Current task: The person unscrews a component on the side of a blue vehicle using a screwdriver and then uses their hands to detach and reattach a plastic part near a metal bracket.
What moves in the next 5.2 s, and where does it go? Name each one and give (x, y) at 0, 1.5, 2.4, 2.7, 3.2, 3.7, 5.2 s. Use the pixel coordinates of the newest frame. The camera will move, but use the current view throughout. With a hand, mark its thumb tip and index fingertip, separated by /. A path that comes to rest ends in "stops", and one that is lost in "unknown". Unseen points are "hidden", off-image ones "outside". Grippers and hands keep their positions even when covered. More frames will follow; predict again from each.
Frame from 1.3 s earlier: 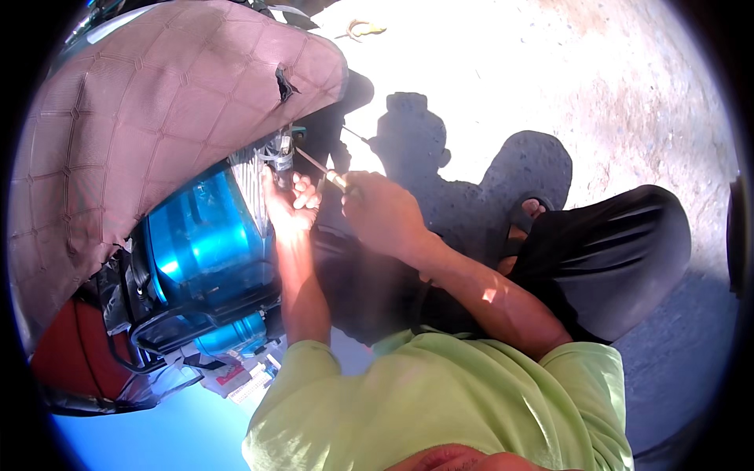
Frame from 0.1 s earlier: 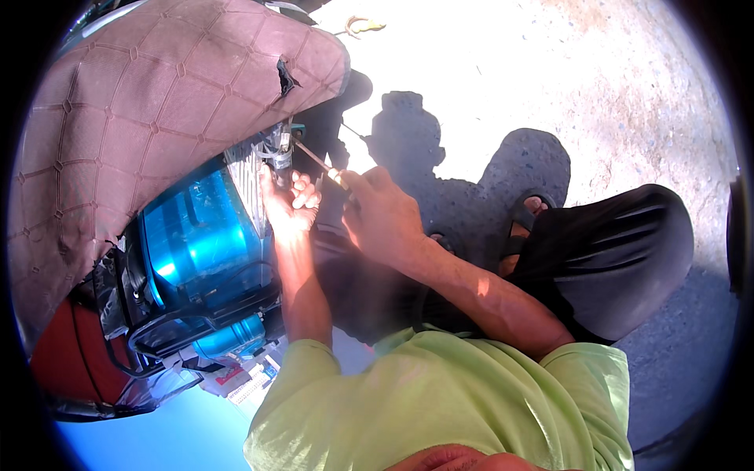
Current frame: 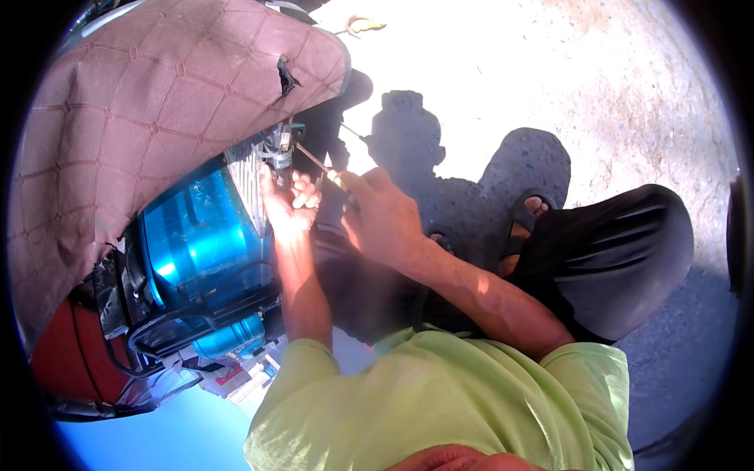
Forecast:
right hand: (351, 209)/(350, 176) (348, 209)/(347, 178) (350, 209)/(347, 177) (348, 206)/(347, 176) (347, 189)/(343, 182) (355, 190)/(366, 180) (349, 201)/(344, 171)

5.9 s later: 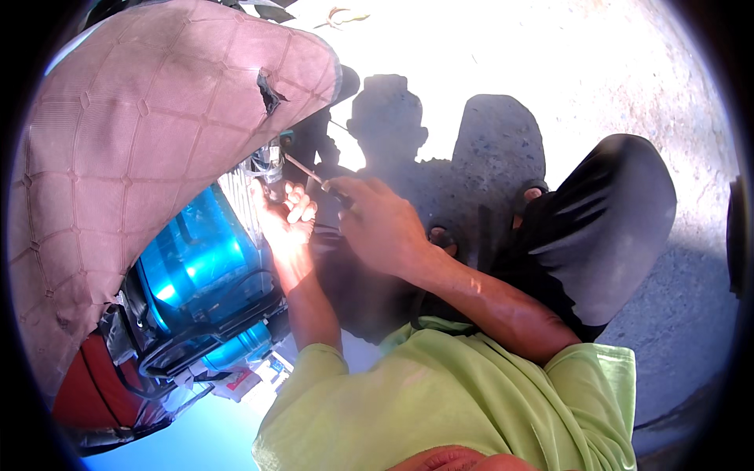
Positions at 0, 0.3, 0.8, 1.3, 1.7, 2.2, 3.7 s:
right hand: (349, 213)/(344, 182) (350, 213)/(343, 182) (350, 213)/(343, 182) (352, 190)/(341, 187) (356, 201)/(360, 183) (355, 190)/(338, 188) (355, 200)/(353, 178)

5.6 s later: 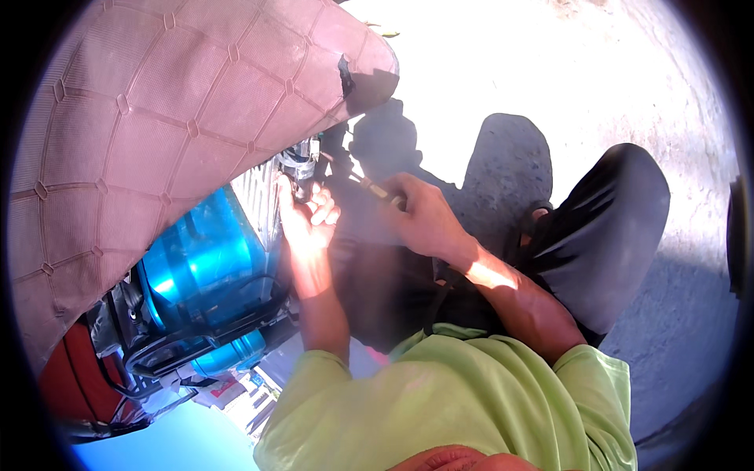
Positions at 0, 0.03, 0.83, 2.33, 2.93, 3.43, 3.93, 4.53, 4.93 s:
yellow-handled screwdriver: (366, 184) (366, 183) (373, 184) (385, 176) (391, 174) (393, 163) (395, 165) (408, 157) (428, 154)
left hand: (278, 179)/(313, 188) (278, 179)/(313, 189) (284, 179)/(317, 188) (288, 173)/(324, 182) (295, 172)/(327, 178) (298, 167)/(328, 176) (303, 166)/(332, 177) (296, 166)/(335, 168) (297, 173)/(326, 153)
right hand: (386, 200)/(380, 181) (387, 200)/(382, 180) (384, 188)/(378, 200) (399, 192)/(398, 181) (399, 177)/(395, 187) (406, 178)/(411, 166) (404, 170)/(406, 179) (412, 167)/(423, 170) (431, 168)/(447, 162)

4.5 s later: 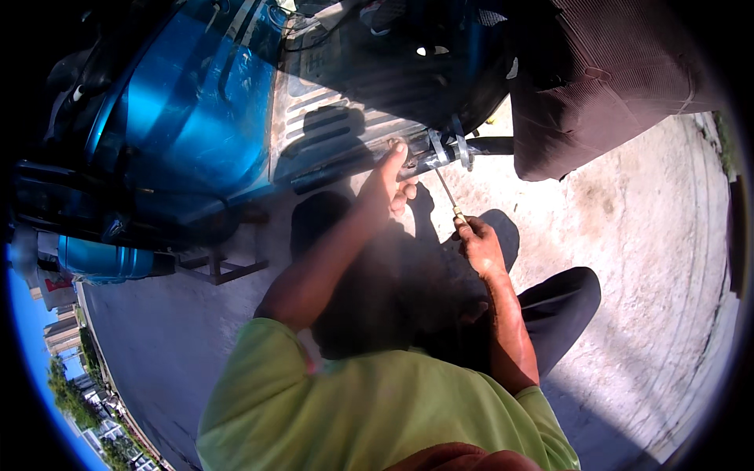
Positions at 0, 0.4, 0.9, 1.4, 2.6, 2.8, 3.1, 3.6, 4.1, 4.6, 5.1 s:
yellow-handled screwdriver: (457, 211) (466, 219) (468, 234) (461, 239) (448, 233) (449, 234) (452, 241) (464, 223) (450, 249) (436, 274) (436, 274)
left hand: (398, 143)/(415, 174) (395, 149)/(419, 157) (404, 156)/(423, 167) (412, 158)/(427, 169) (416, 178)/(427, 175) (412, 178)/(424, 178) (412, 177)/(423, 180) (413, 206)/(412, 200) (398, 239)/(398, 219) (447, 188)/(441, 145) (465, 159)/(449, 122)
right hand: (459, 221)/(455, 226) (461, 230)/(465, 233) (461, 249)/(469, 239) (454, 247)/(458, 244) (446, 249)/(446, 242) (444, 245)/(447, 237) (448, 249)/(455, 245) (459, 223)/(459, 217) (498, 134)/(485, 131) (481, 130)/(482, 122) (463, 134)/(459, 126)

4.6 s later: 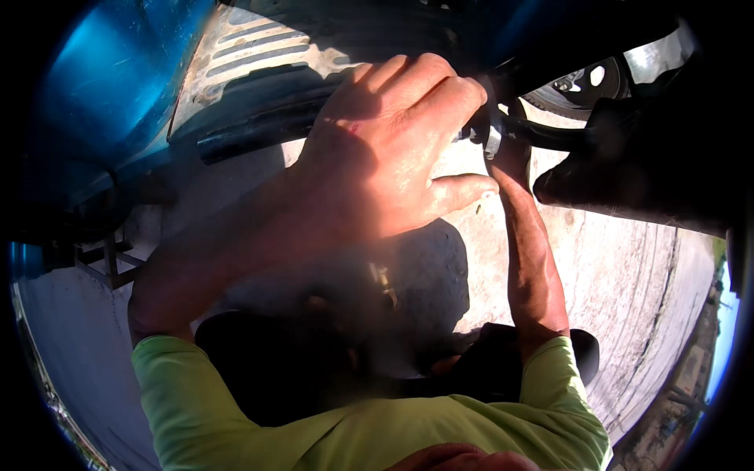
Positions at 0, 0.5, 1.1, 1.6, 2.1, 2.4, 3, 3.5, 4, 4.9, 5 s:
pinkish-brown quilted wind cover: (642, 159) (642, 159) (642, 159) (642, 159) (642, 159) (642, 159) hidden hidden hidden (627, 139) (627, 139)
silver metal hose clamp: (492, 132) (455, 112) (466, 117) (468, 113) (490, 116) (485, 117) (496, 122) (481, 113) (488, 118) (463, 121) (457, 122)
left hand: (457, 175)/(471, 107) (466, 140)/(465, 84) (471, 147)/(476, 88) (479, 134)/(466, 92) (483, 136)/(476, 101) (482, 140)/(474, 93) (495, 137)/(490, 86) (492, 136)/(484, 83) (494, 139)/(489, 84) (472, 146)/(476, 77) (468, 146)/(472, 76)
right hand: (474, 110)/(473, 102) (451, 111)/(444, 101) (444, 122)/(434, 103) (445, 113)/(441, 101) (458, 146)/(457, 144) (504, 265)/(484, 213) unknown

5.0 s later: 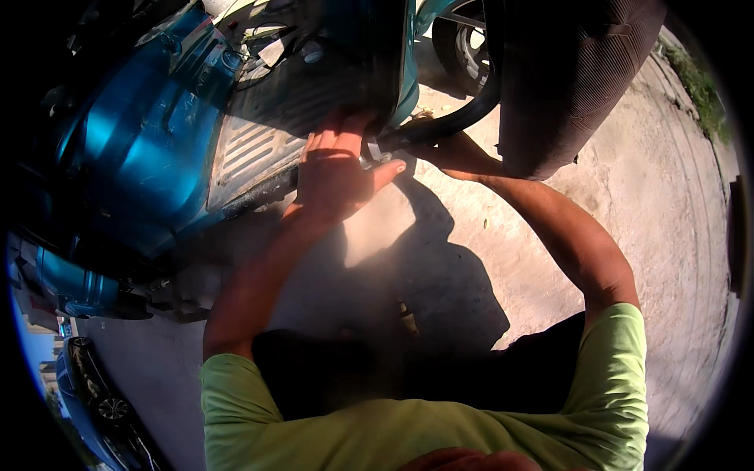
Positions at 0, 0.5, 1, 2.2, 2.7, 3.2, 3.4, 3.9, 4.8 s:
silver metal hose clamp: (375, 150) (374, 148) (374, 147) (391, 151) (397, 153) (393, 151) (391, 151) (378, 154) (374, 153)
left hand: (394, 164)/(369, 112) (385, 165)/(359, 120) (391, 168)/(361, 130) (373, 148)/(370, 117) (369, 150)/(361, 121) (370, 144)/(361, 124) (371, 141)/(359, 123) (370, 157)/(345, 135) (373, 151)/(370, 163)
right hand: (406, 151)/(404, 140) (408, 118)/(410, 121) (408, 124)/(409, 127) (408, 149)/(407, 172) (409, 147)/(389, 158) (408, 147)/(394, 159) (408, 149)/(394, 161) (395, 149)/(386, 151) (392, 146)/(386, 152)

